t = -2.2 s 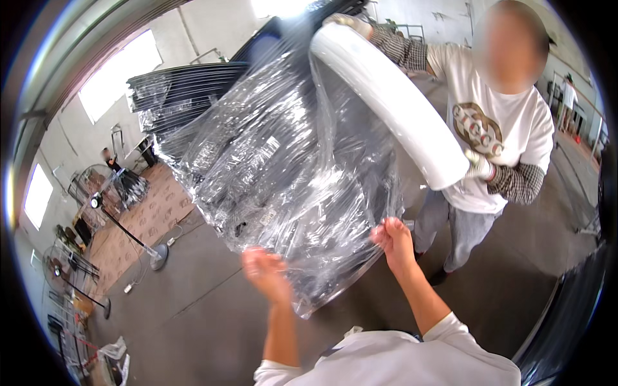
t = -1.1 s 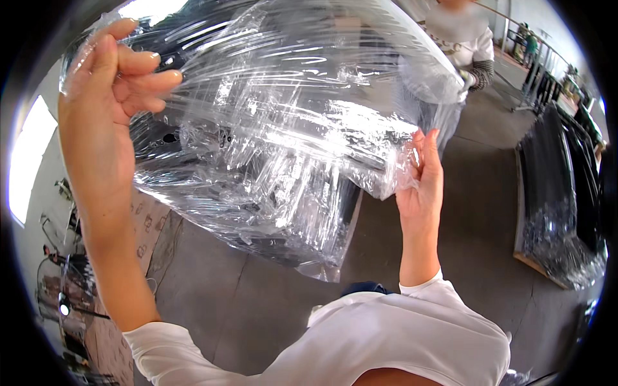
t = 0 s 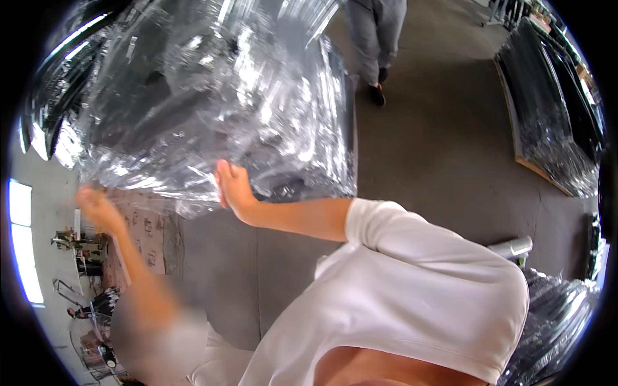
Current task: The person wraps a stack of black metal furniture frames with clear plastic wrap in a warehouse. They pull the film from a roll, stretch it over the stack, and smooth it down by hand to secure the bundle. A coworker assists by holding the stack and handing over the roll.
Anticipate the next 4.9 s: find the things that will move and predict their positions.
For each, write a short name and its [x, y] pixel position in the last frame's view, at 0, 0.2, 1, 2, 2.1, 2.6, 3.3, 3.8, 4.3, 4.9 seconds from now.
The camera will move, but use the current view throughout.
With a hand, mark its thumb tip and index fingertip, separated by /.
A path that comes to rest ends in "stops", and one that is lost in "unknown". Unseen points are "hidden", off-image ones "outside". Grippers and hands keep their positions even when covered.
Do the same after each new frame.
clear plastic stretch film: [203, 111] [189, 96] [197, 74] [183, 75] [180, 71] [169, 72] [190, 124] [177, 139] [179, 143] [214, 133]
left hand: [88, 189]/[87, 184] [93, 173]/[91, 167] [96, 157]/[107, 159] [96, 155]/[109, 158] [95, 158]/[107, 160] [148, 191]/[135, 204] [159, 142]/[137, 140] [240, 104]/[210, 85] [238, 102]/[217, 86] [335, 143]/[330, 127]
right hand: [220, 159]/[220, 181] [217, 147]/[211, 171] [224, 139]/[213, 188] [143, 152]/[103, 151] [140, 152]/[100, 153] [131, 138]/[99, 144] [121, 139]/[92, 143] [120, 139]/[92, 147] stops

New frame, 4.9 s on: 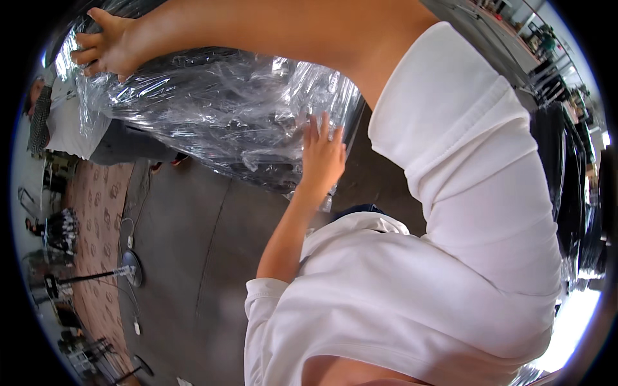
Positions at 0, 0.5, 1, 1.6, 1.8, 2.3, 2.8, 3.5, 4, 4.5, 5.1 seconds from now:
left hand: [345, 147]/[347, 129] [359, 149]/[360, 134] outside outside [284, 2]/outside [367, 43]/[350, 39] [443, 105]/[436, 102] [498, 102]/[493, 93] [397, 9]/[378, 0] [203, 70]/[146, 140] [133, 71]/[147, 67]
right hand: [123, 61]/[91, 63] [100, 96]/[72, 90] outside outside outside unknown

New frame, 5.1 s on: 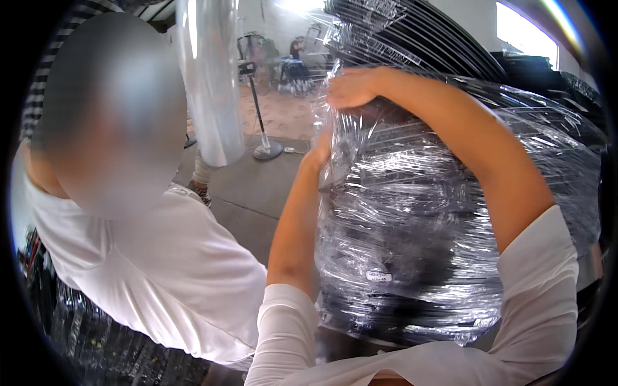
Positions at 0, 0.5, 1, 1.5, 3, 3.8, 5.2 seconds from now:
left hand: [334, 119]/[350, 127] [318, 99]/[332, 97] [309, 208]/[307, 202] outside [350, 238]/[344, 184] [443, 209]/[462, 149] [395, 150]/[414, 119]
right hand: [330, 106]/[327, 99] [324, 109]/[335, 108] [360, 189]/[348, 149] outside [420, 219]/[470, 179] [543, 154]/[569, 157] [443, 99]/[465, 76]

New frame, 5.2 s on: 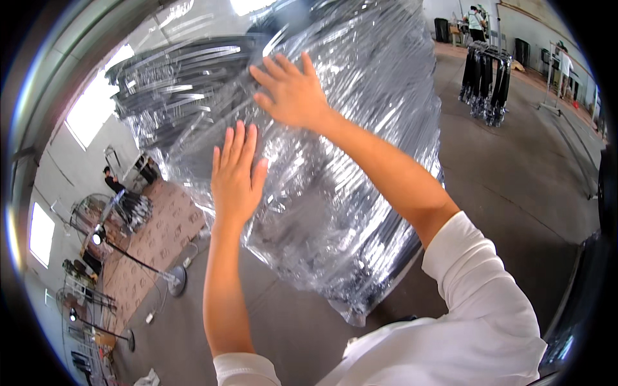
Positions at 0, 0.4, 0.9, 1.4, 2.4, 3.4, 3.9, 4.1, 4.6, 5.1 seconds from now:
left hand: [262, 159]/[253, 127] [262, 150]/[254, 119] [268, 159]/[253, 132] [271, 168]/[257, 148] [277, 160]/[262, 139] unknown
right hand: [256, 96]/[256, 66] [265, 116]/[264, 81] [279, 167]/[270, 130] [258, 171]/[248, 140] [266, 161]/[252, 133] unknown

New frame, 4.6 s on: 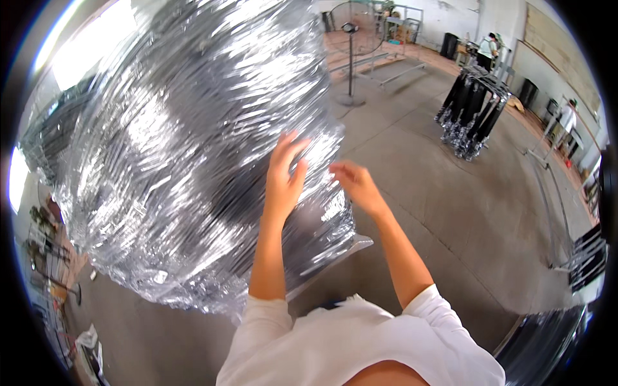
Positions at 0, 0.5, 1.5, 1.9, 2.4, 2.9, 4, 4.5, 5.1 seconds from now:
left hand: [305, 158]/[303, 137] [302, 140]/[287, 115] [355, 237]/[345, 230] [370, 297]/[354, 293] [408, 377]/outside unknown
right hand: [335, 174]/[330, 167] [288, 103]/[278, 80] [289, 139]/[269, 130] [345, 310]/[331, 321] outside unknown

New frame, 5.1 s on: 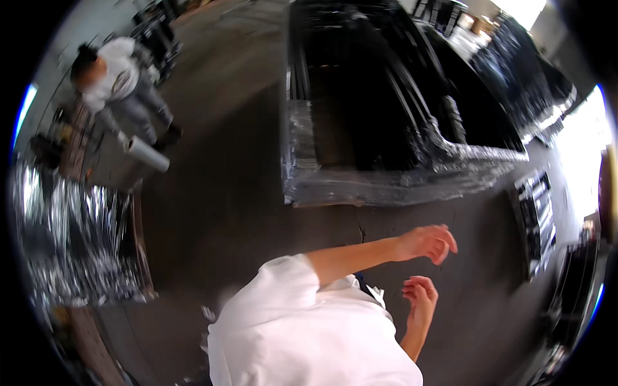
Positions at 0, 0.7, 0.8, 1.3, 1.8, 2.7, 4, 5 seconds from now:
left hand: [447, 225]/[453, 253] [453, 137]/[454, 135] [452, 122]/[451, 115] [430, 149]/[425, 150] [431, 146]/[426, 149] [430, 151]/[425, 151] [426, 155]/[421, 157] [434, 147]/[429, 150]
right hand: [417, 284]/[413, 278] [452, 112]/[448, 107] [447, 107]/[442, 103] [422, 152]/[419, 153] [422, 154]/[419, 154] [426, 155]/[423, 154] [429, 150]/[421, 148] [460, 153]/[456, 152]

